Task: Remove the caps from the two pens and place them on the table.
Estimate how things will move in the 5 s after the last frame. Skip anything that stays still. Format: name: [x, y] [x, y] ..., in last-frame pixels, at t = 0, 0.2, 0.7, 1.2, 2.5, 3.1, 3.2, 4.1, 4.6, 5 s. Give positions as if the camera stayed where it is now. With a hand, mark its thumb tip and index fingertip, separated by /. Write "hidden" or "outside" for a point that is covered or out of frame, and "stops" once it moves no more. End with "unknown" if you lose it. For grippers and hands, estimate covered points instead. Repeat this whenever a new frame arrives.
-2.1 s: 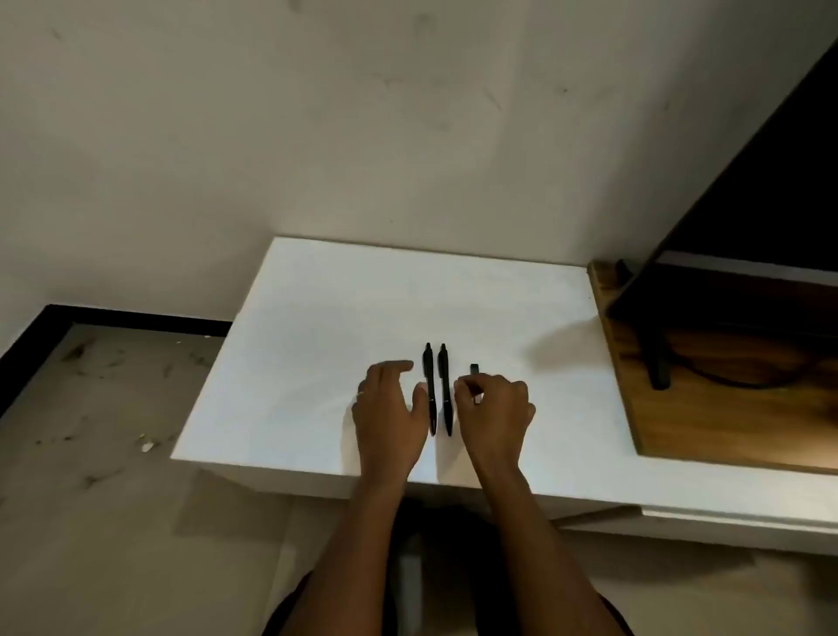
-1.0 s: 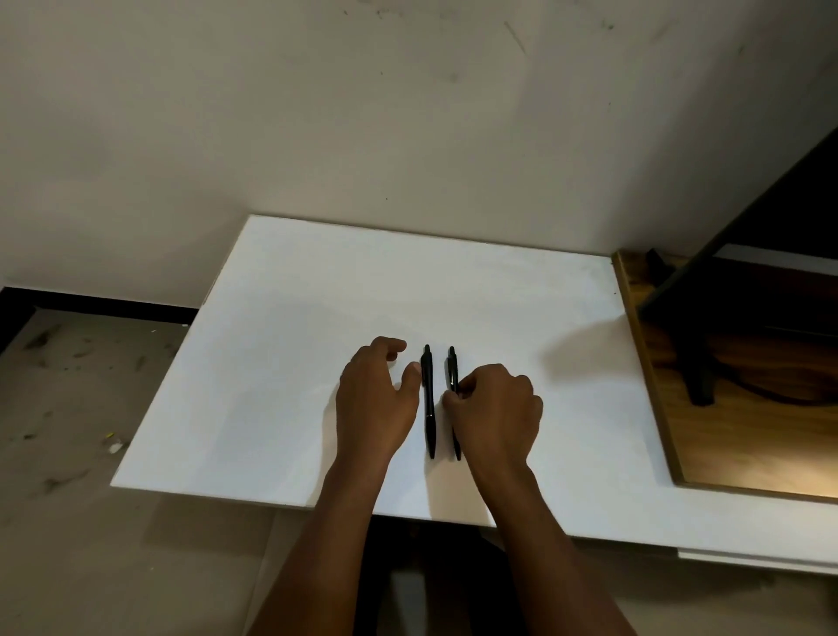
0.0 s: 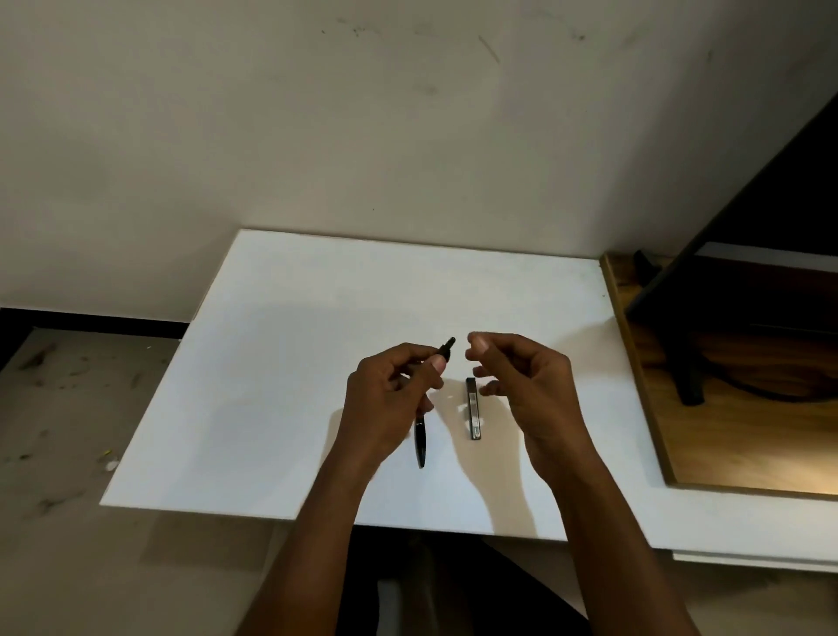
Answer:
black mechanical pencil: [429, 371] [437, 383] [440, 387] [407, 368] [403, 371] [414, 378] [413, 377] [389, 370] [399, 366] [420, 374]
small black pencil cap: [450, 342] [468, 363] [473, 373] hidden hidden hidden hidden hidden [465, 376] [465, 376]
tiny white pencil eraser: hidden hidden hidden [432, 345] hidden hidden hidden hidden [444, 378] [444, 378]
left hand: [436, 356]/[441, 357] [456, 369]/[461, 367] [460, 378]/[467, 382] [417, 357]/[428, 361] [416, 363]/[420, 356] [422, 372]/[432, 366] [420, 369]/[428, 363] [396, 359]/[402, 361] [407, 357]/[411, 358] [431, 373]/[427, 367]
right hand: [480, 341]/[473, 339] [476, 352]/[469, 350] [480, 365]/[474, 371] [496, 353]/[489, 351] [433, 347]/[430, 348] [453, 353]/[447, 358] [460, 349]/[455, 353] [462, 370]/[441, 369] [477, 338]/[472, 335] [460, 348]/[457, 356]

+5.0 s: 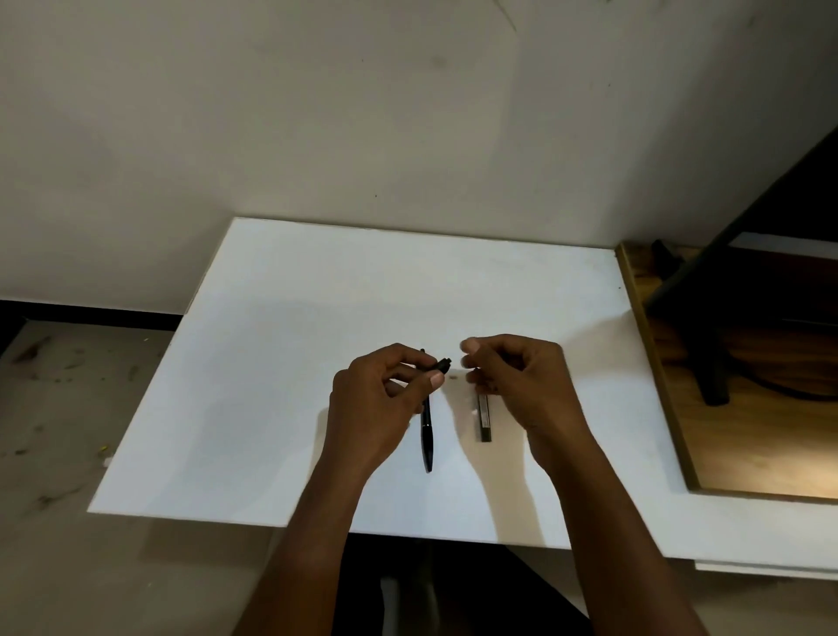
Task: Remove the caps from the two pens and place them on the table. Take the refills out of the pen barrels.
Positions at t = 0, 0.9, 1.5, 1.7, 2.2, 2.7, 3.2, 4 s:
black mechanical pencil: [427, 374] [404, 376] [401, 379] [404, 381] [401, 384] [390, 381] [392, 381] [374, 367]
clear lead refill case: [483, 410] [475, 365] [454, 369] [454, 371] [447, 378] [440, 370] [443, 370] [427, 355]
black square lead case lid: [482, 367] [485, 335] [467, 350] [465, 357] [477, 372] [489, 385] [500, 399] [500, 399]
left hand: [439, 373]/[434, 366] [438, 360]/[436, 357] [451, 382]/[445, 372] [457, 371]/[453, 361] [446, 378]/[445, 374] [441, 371]/[434, 366] [443, 370]/[436, 365] [426, 348]/[421, 343]
right hand: [470, 346]/[466, 354] [468, 363]/[479, 368] [472, 343]/[465, 346] [469, 344]/[462, 357] [475, 346]/[468, 360] [493, 389]/[503, 397] [487, 355]/[482, 361] [459, 367]/[446, 364]

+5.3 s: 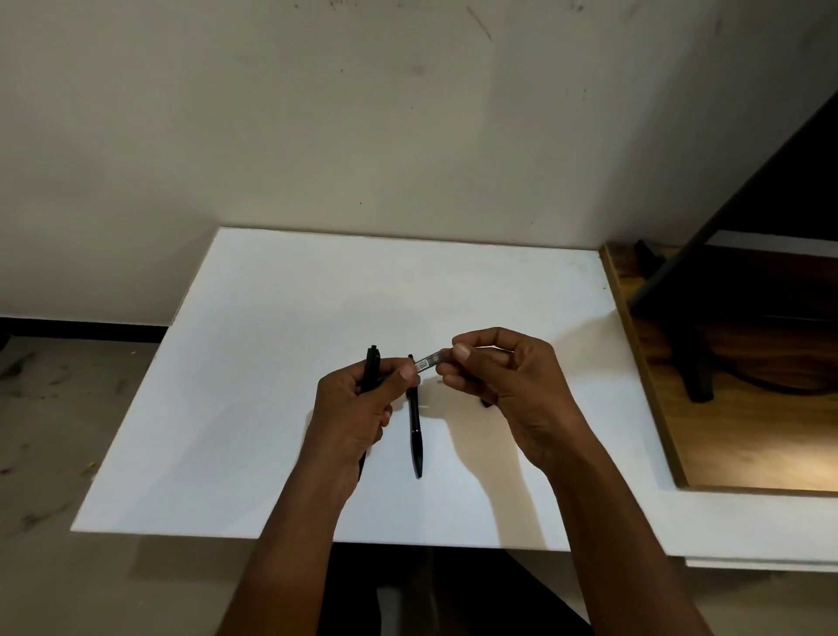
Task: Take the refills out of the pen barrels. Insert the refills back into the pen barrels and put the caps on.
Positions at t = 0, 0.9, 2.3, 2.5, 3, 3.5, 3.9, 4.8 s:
black mechanical pencil: [368, 391] [365, 406] [374, 386] [378, 383] [411, 377] [422, 377] [424, 378] [405, 370]
clear lead refill case: [422, 365] [415, 361] [467, 426] stops
thin pencil lead: hidden [454, 339] hidden hidden [459, 355] [456, 343] [453, 349] hidden
left hand: [409, 368]/[413, 370] [408, 364]/[410, 363] [404, 355]/[414, 372] [401, 349]/[419, 366] [416, 361]/[429, 362] [431, 366]/[439, 364] [433, 366]/[439, 362] [406, 351]/[419, 357]
right hand: [460, 347]/[456, 345] [497, 329]/[490, 328] [486, 403]/[479, 403] [480, 404]/[475, 406] [480, 336]/[483, 325] [486, 324]/[489, 315] [475, 330]/[476, 322] [466, 343]/[460, 335]

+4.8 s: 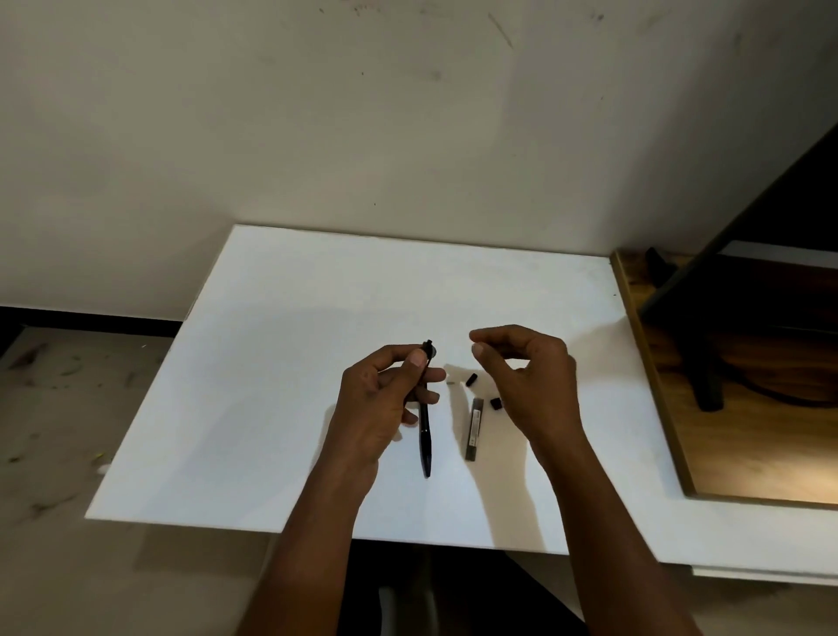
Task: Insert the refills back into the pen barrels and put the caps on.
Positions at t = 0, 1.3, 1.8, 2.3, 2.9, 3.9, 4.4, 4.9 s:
small black pencil cap: [471, 380] [471, 380] [471, 380] [471, 380] [471, 380] [471, 380] [469, 379] [457, 367]
tiny white pencil eraser: [450, 383] [442, 340] hidden hidden hidden [426, 347] [429, 350] [437, 352]
left hand: [418, 351]/[430, 357] [421, 357]/[424, 355] [424, 359]/[427, 357] [428, 366]/[431, 359] [421, 362]/[429, 358] [412, 364]/[420, 359] [416, 367]/[420, 359] [423, 370]/[426, 359]
right hand: [477, 345]/[471, 337] [452, 342]/[444, 334] [447, 351]/[437, 341] [451, 357]/[441, 350] [448, 359]/[437, 340] [501, 355]/[493, 343] [494, 387]/[464, 375] [467, 338]/[461, 328]

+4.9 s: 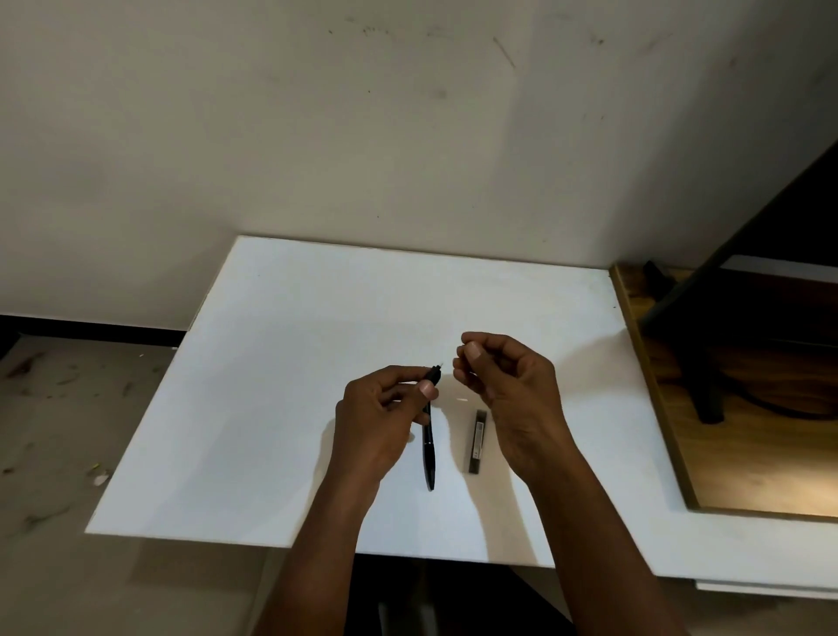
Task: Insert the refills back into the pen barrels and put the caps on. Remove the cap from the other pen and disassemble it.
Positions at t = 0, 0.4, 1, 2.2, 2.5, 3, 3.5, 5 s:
black mechanical pencil: [420, 387] [426, 388] [425, 387] [542, 391] [543, 388] [543, 388] [542, 388] [467, 421]
small black pencil cap: [461, 379] [450, 367] [442, 364] [605, 380] [607, 371] [607, 372] [606, 371] [458, 360]
left hand: [428, 382]/[431, 371] [434, 383]/[439, 371] [432, 378]/[432, 372] [470, 411]/[477, 404] [467, 406]/[477, 401] [466, 400]/[477, 394] [466, 401]/[477, 398] [436, 404]/[417, 411]
right hand: [471, 350]/[465, 341] [457, 357]/[452, 351] [449, 363]/[445, 355] [583, 361]/[587, 383] [588, 352]/[584, 372] [580, 352]/[586, 363] [581, 349]/[586, 360] [455, 369]/[464, 393]

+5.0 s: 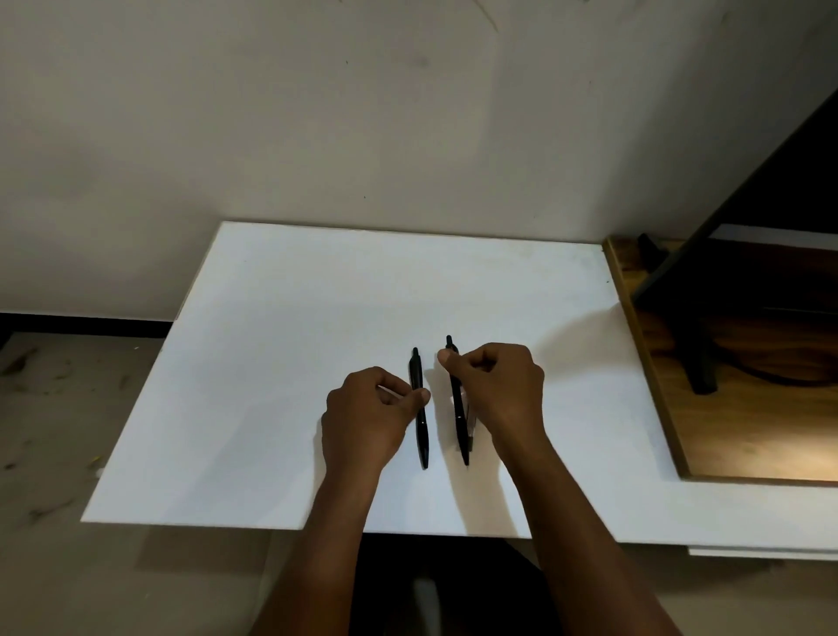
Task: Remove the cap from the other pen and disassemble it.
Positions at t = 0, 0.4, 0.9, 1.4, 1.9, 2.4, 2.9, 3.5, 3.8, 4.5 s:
black mechanical pencil: [420, 408] [416, 409] [417, 395] [432, 368] [421, 367] [405, 369] [354, 361] [371, 374] [389, 388] [361, 375]
small black pencil cap: [449, 340] [441, 355] hidden hidden hidden hidden hidden hidden hidden [446, 354]
small black pencil cap: [415, 351] [402, 354] [413, 334] [451, 345] [446, 348] [441, 350] [425, 372] [406, 399] [406, 399] hidden
left hand: [428, 384]/[409, 392] [425, 396]/[403, 399] [421, 390]/[420, 404] [444, 361]/[437, 358] [437, 355]/[438, 353] [417, 357]/[425, 354] [370, 348]/[371, 347] [387, 362]/[389, 362] [405, 383]/[405, 383] [376, 363]/[378, 363]
right hand: [446, 348]/[456, 373] [432, 367]/[454, 387] [444, 344]/[463, 374] [456, 331]/[452, 331] [449, 342]/[444, 343] [444, 342]/[436, 345] [418, 373]/[407, 371] [445, 333]/[441, 338] [420, 365]/[418, 367] [404, 404]/[412, 413]

